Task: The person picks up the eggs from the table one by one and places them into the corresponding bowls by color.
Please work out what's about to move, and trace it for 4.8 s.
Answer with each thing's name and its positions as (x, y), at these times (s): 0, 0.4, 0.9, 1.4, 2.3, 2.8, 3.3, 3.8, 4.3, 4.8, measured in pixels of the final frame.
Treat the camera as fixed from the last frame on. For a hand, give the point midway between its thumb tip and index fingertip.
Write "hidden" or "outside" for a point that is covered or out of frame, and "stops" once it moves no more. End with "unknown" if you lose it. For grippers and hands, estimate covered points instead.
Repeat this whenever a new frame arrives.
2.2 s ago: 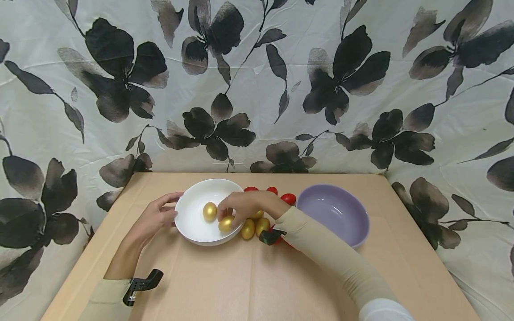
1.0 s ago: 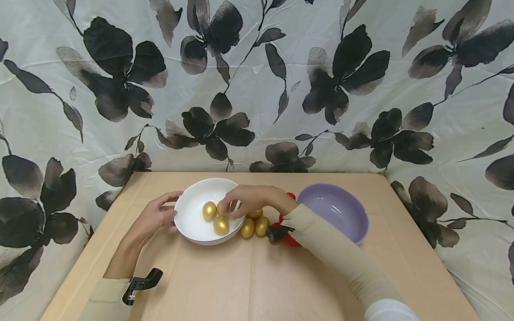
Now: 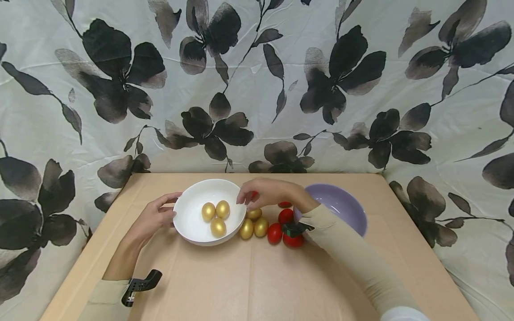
right hand: (242, 207) (247, 208) (251, 207) (253, 207) (253, 210) stops

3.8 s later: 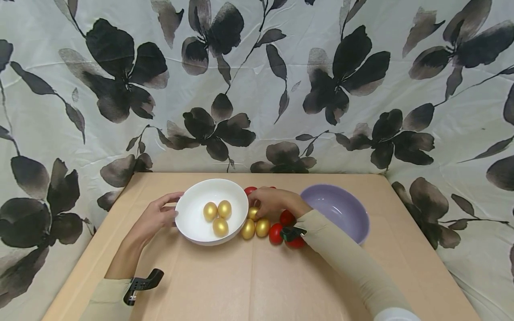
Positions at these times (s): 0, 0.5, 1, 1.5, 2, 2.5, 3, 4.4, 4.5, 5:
golden egg: (255, 213) (254, 213) (255, 212) (257, 210) (259, 208) (261, 204) (261, 200) (243, 200) (242, 201) (237, 203)
right hand: (250, 216) (251, 215) (253, 215) (255, 211) (256, 210) (259, 206) (260, 202) (242, 202) (241, 203) (235, 204)

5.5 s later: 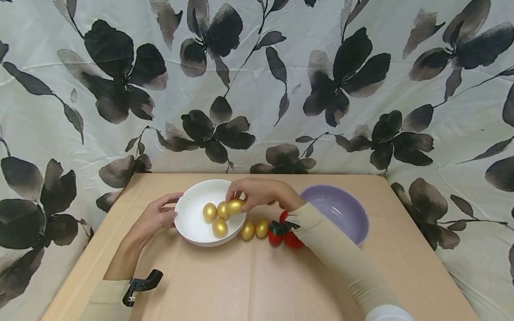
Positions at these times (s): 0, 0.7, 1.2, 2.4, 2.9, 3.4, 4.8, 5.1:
golden egg: (236, 206) (231, 211) (229, 216) (228, 224) (222, 224) stops
right hand: (233, 208) (229, 212) (227, 216) (227, 219) (234, 212) (242, 212) (260, 223) (259, 225)

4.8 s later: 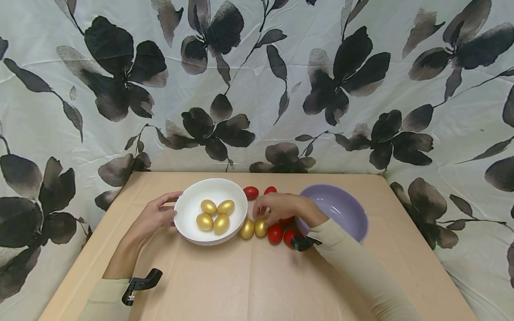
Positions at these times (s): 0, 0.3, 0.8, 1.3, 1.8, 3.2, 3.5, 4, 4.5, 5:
golden egg: (261, 227) (261, 227) (261, 227) (261, 228) (260, 227) (261, 213) (260, 208) (253, 204) (244, 205) (240, 206)
right hand: (259, 223) (259, 225) (258, 228) (257, 229) (257, 228) (259, 215) (257, 209) (250, 206) (242, 207) (237, 208)

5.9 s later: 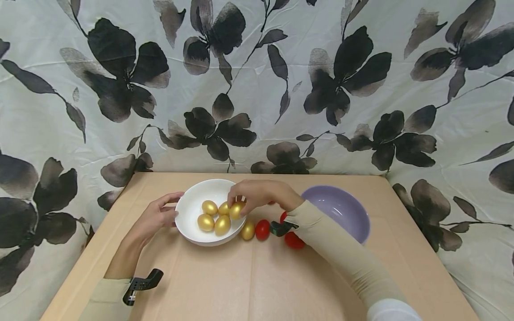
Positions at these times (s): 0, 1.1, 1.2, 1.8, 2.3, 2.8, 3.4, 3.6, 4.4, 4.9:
golden egg: (237, 210) (227, 221) stops
golden egg: (248, 230) (248, 230) (248, 230) (248, 230) (248, 230) (247, 231) (251, 222) (250, 221) (253, 219) (256, 215)
right hand: (233, 213) (243, 210) (245, 210) (251, 221) (252, 225) (248, 230) (249, 224) (245, 222) (249, 221) (251, 218)

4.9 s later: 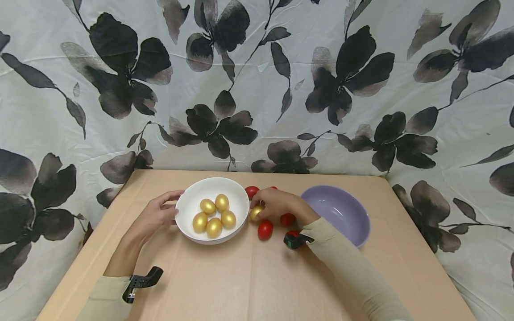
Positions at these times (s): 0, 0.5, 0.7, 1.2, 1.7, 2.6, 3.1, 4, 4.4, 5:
golden egg: (257, 213) (259, 206) (258, 203) (256, 198) (247, 198) (231, 203) (225, 207) (218, 210) stops
right hand: (252, 216) (255, 208) (254, 206) (252, 202) (243, 200) (228, 205) (221, 209) (214, 211) (225, 206) (254, 192)

